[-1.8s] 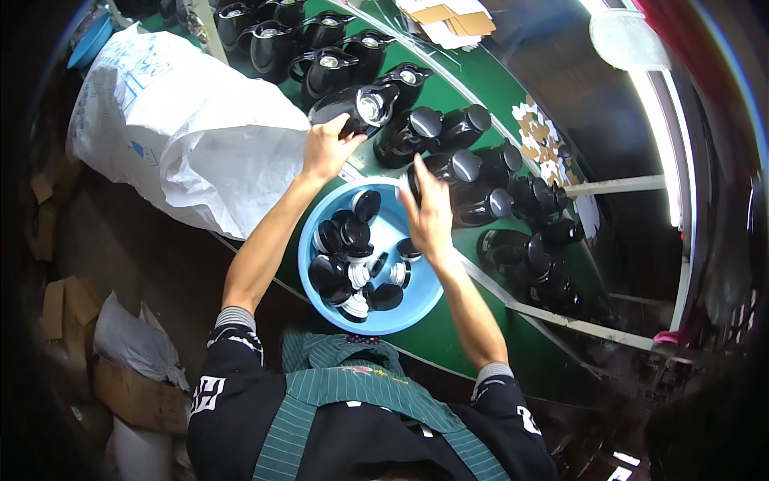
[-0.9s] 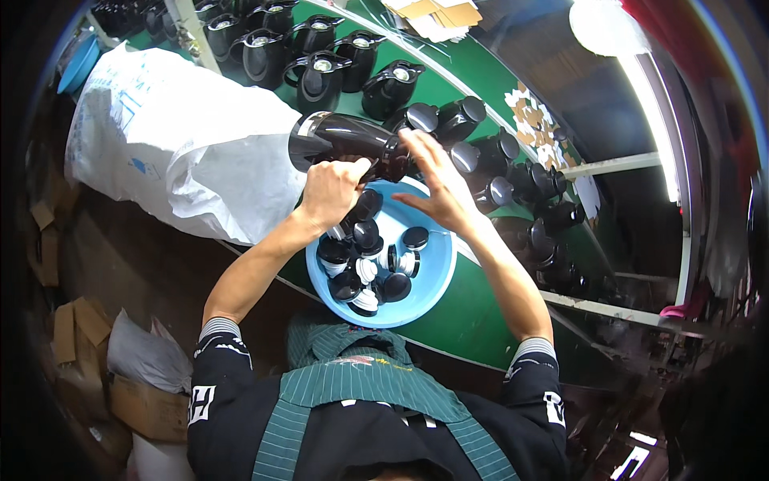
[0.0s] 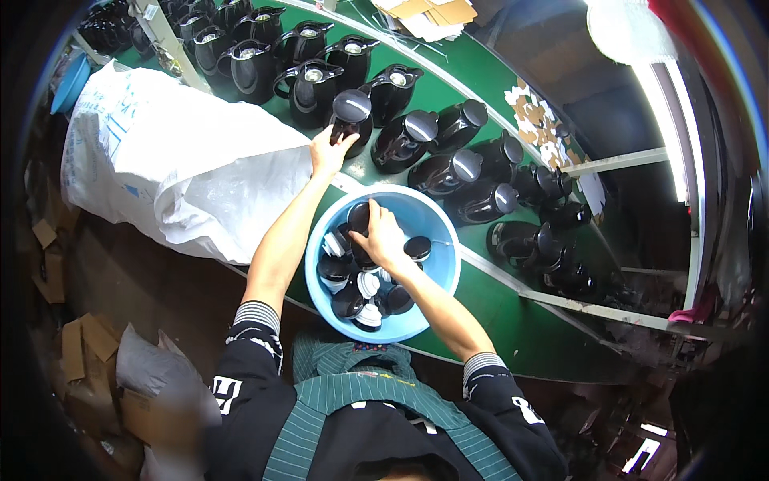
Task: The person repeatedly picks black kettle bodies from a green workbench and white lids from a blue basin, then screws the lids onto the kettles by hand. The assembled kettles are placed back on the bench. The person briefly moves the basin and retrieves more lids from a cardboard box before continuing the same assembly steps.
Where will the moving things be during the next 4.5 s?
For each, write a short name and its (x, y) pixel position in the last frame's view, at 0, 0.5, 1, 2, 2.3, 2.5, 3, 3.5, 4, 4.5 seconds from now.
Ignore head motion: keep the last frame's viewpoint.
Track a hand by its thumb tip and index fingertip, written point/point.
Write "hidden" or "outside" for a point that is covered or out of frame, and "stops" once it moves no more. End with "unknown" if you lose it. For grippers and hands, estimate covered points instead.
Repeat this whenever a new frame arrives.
black kettle body 2: (392, 93) (395, 92) (447, 80) (395, 193) (438, 135) (449, 136) (432, 60) (429, 95) (421, 95) (421, 95)
black kettle body 3: (311, 94) (311, 94) (311, 94) (311, 94) (311, 94) (311, 94) (311, 94) (311, 94) (318, 100) (285, 64)
black and white lid 1: (352, 106) (361, 106) (370, 106) stops
black and white lid 2: (362, 219) (413, 194) (511, 104) (465, 211) (480, 203) (458, 215) (457, 44) (441, 81) stops
black and white lid 3: hidden hidden hidden hidden hidden hidden hidden (359, 243) (384, 208) (336, 88)
left hand: (358, 136)/(344, 135) (393, 100)/(374, 87) (455, 120)/(453, 98) (416, 211)/(433, 184) (437, 207)/(441, 207) (413, 202)/(411, 202) (443, 73)/(426, 69) (421, 105)/(412, 90) (314, 112)/(298, 102) (303, 106)/(299, 99)
right hand: (350, 235)/(373, 200) (401, 213)/(425, 178) (492, 129)/(528, 93) (460, 229)/(466, 191) (500, 182)/(454, 205) (487, 198)/(427, 210) (405, 267)/(412, 263) (357, 266)/(362, 228) (377, 228)/(399, 191) (340, 118)/(338, 65)

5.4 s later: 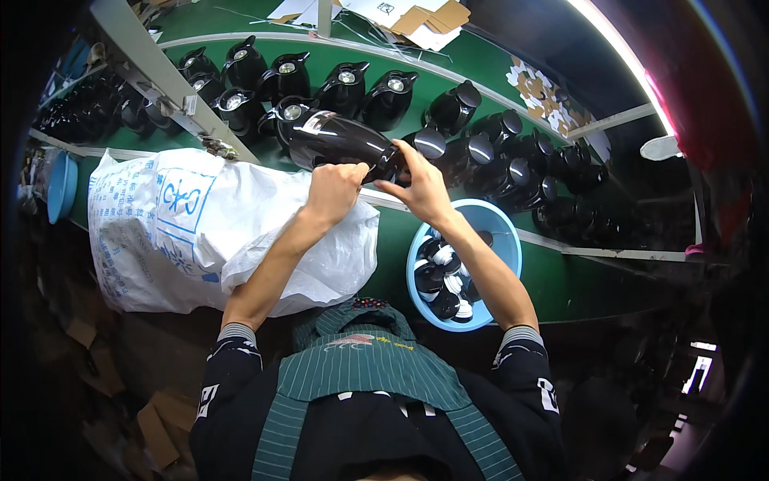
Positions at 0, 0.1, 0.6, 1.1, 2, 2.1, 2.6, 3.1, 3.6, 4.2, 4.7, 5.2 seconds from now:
black kettle body 3: (338, 143) (343, 144) (362, 135) (377, 142) stops
black kettle body 4: (388, 100) (388, 100) (388, 100) (388, 100) (413, 76) (419, 76) (429, 134) (441, 99) (438, 105) (430, 72) (419, 99) (419, 99)
black kettle body 5: (292, 121) (292, 121) (292, 121) (292, 121) (292, 121) (292, 121) (292, 121) (292, 121) (292, 121) (292, 121) (292, 121) (302, 145)
black and white lid 3: (395, 162) (400, 175) (371, 121) (379, 127) stops
black and white lid 4: hidden hidden hidden (434, 254) (464, 81) (471, 93) (482, 145) (489, 142) (493, 146) (453, 57) (432, 81) (432, 81)
black and white lid 5: hidden hidden hidden hidden hidden hidden hidden hidden hidden hidden (439, 233) (456, 215)
left hand: (359, 176)/(356, 180) (361, 184)/(359, 189) (367, 153)/(352, 153) (378, 103)/(348, 95) (436, 99)/(426, 82) (445, 108)/(442, 87) (460, 150)/(459, 125) (462, 149)/(465, 127) (462, 159)/(465, 140) (440, 76)/(426, 67) (393, 81)/(396, 70) (306, 149)/(284, 147)
right hand: (381, 181)/(395, 141) (385, 170)/(391, 168) (447, 215)/(442, 220) (425, 261)/(441, 241) (459, 95)/(484, 68) (462, 111)/(487, 76) (489, 167)/(487, 134) (518, 134)/(475, 180) (484, 163)/(513, 128) (488, 207)/(478, 215) (434, 228)/(445, 227) (458, 214)/(458, 204)

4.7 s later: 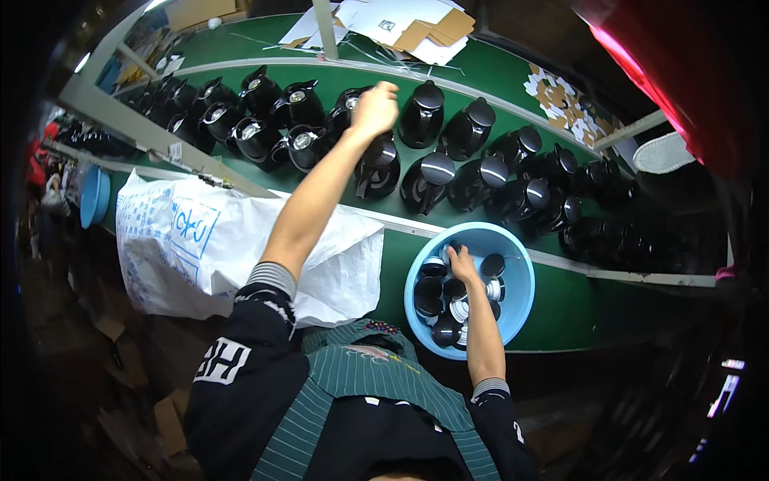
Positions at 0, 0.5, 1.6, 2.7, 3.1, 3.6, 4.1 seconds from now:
black kettle body 5: (308, 148) (298, 172) (278, 189) (296, 205) (298, 162) (329, 168) (332, 148)
black and white lid 5: (453, 253) (459, 238) (323, 186) (338, 197) (378, 179) (394, 206) (380, 200)
left hand: (388, 99)/(392, 87) (304, 176)/(284, 175) (297, 207)/(299, 184) (308, 216)/(334, 189) (341, 205)/(339, 203) (357, 205)/(354, 208) (336, 198)/(332, 203)
right hand: (447, 248)/(461, 246) (462, 236)/(466, 225) (344, 198)/(310, 190) (369, 216)/(336, 218) (374, 178)/(387, 169) (379, 217)/(402, 165) (399, 180)/(364, 208)

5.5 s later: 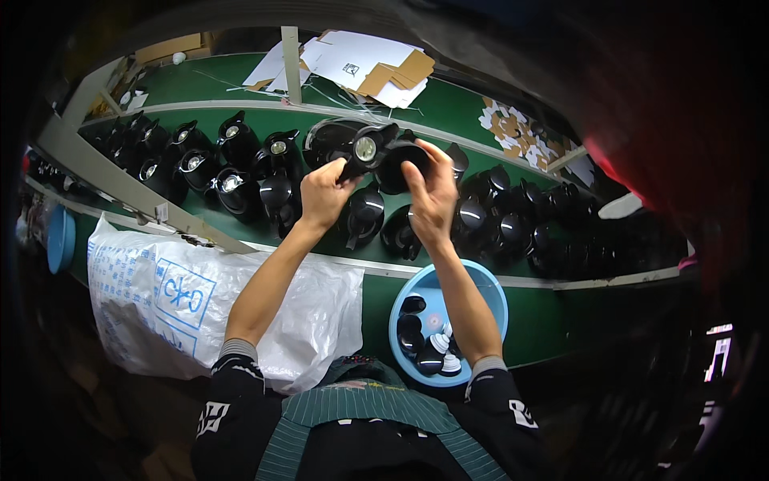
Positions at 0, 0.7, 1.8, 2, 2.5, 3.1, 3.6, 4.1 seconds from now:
black kettle body 6: (342, 146) (345, 179) (339, 167) (346, 163) stops
black kettle body 7: (238, 195) (238, 195) (238, 195) (238, 195) (239, 197) (194, 176) (201, 181) (224, 183)
black and white lid 6: (405, 166) (400, 212) (340, 150) (346, 146) stops
black and white lid 7: hidden hidden (412, 311) (416, 307) (415, 264) (219, 169) (219, 177) (236, 175)
left hand: (360, 179)/(347, 174) (358, 228)/(358, 231) (350, 197)/(329, 171) (247, 288)/(244, 298) (237, 208)/(221, 190) (220, 200)/(209, 186) (221, 202)/(212, 191) (229, 198)/(222, 183)
right hand: (406, 167)/(419, 145) (400, 224)/(402, 263) (402, 316)/(415, 292) (408, 312)/(422, 290) (417, 269)/(434, 252) (228, 166)/(236, 139) (241, 198)/(223, 159) (252, 163)/(268, 191)

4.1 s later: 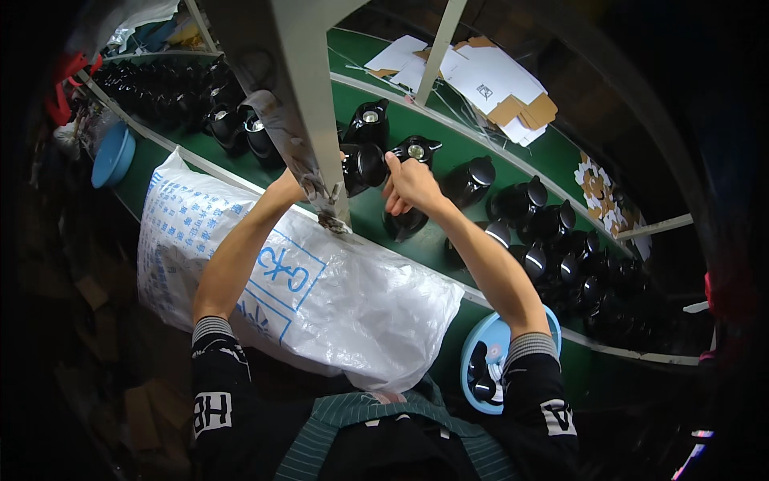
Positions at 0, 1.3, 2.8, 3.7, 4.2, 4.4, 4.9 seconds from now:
black kettle body 7: (350, 168) (333, 192) hidden (357, 197) stops
black kettle body 8: (412, 158) (412, 158) (489, 163) (459, 213) (493, 188) (469, 139) (407, 143)
black and white lid 7: (371, 165) (330, 177) hidden (357, 183) stops
black and white lid 8: hidden hidden (569, 275) (516, 264) (503, 259) (502, 153) (415, 126)
left hand: (340, 183)/(334, 164) (306, 201)/(302, 181) (490, 193)/(493, 174) (472, 264)/(476, 254) (471, 246)/(472, 248) (479, 177)/(463, 167) (401, 155)/(374, 145)
right hand: (385, 157)/(388, 189) (522, 307)/(522, 305) (535, 290)/(571, 253) (504, 281)/(516, 259) (523, 239)/(481, 253) (550, 264)/(510, 255) (460, 351)/(469, 324)

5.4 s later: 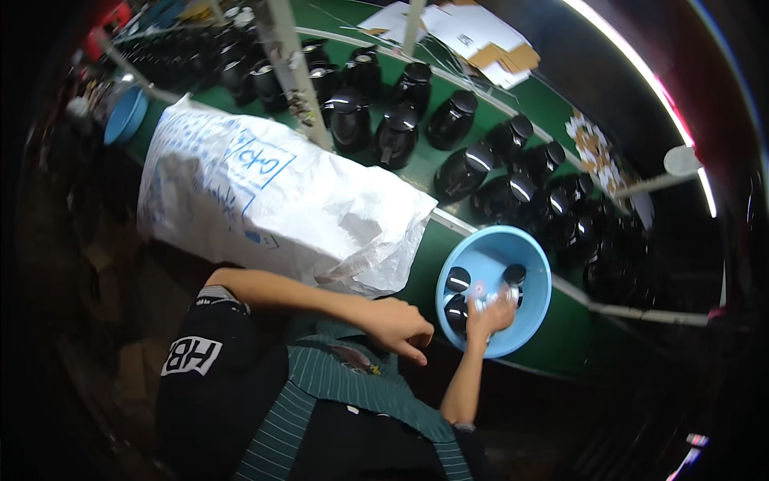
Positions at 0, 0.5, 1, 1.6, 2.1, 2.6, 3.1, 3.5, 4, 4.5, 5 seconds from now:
black kettle body 9: (318, 87) (318, 87) (318, 87) (318, 87) (318, 87) (318, 87) (277, 65) (259, 67) (253, 74) stops
black and white lid 9: hidden hidden hidden hidden (234, 184) (230, 187) (301, 74) (292, 88) (285, 100) (274, 95) (264, 89)
blue plastic basin: (493, 292) (503, 296) (478, 286) (211, 161) (224, 172) (228, 180) stops
left hand: (421, 366)/(418, 344) (353, 347)/(351, 339) (198, 301)/(213, 278) (147, 173)/(138, 151) (161, 179)/(149, 147) (299, 100)/(305, 73) (281, 98)/(280, 86) (264, 99)/(263, 90) (259, 106)/(261, 98) (260, 104)/(263, 94) (258, 101)/(256, 91)
right hand: (470, 298)/(510, 287) (489, 349)/(490, 342) (474, 456)/(507, 432) (247, 179)/(260, 178) (239, 195)/(253, 156) (218, 190)/(239, 165) (286, 73)/(316, 47) (270, 92)/(313, 75) (266, 96)/(300, 86) (272, 104)/(267, 79) (252, 105)/(265, 64)

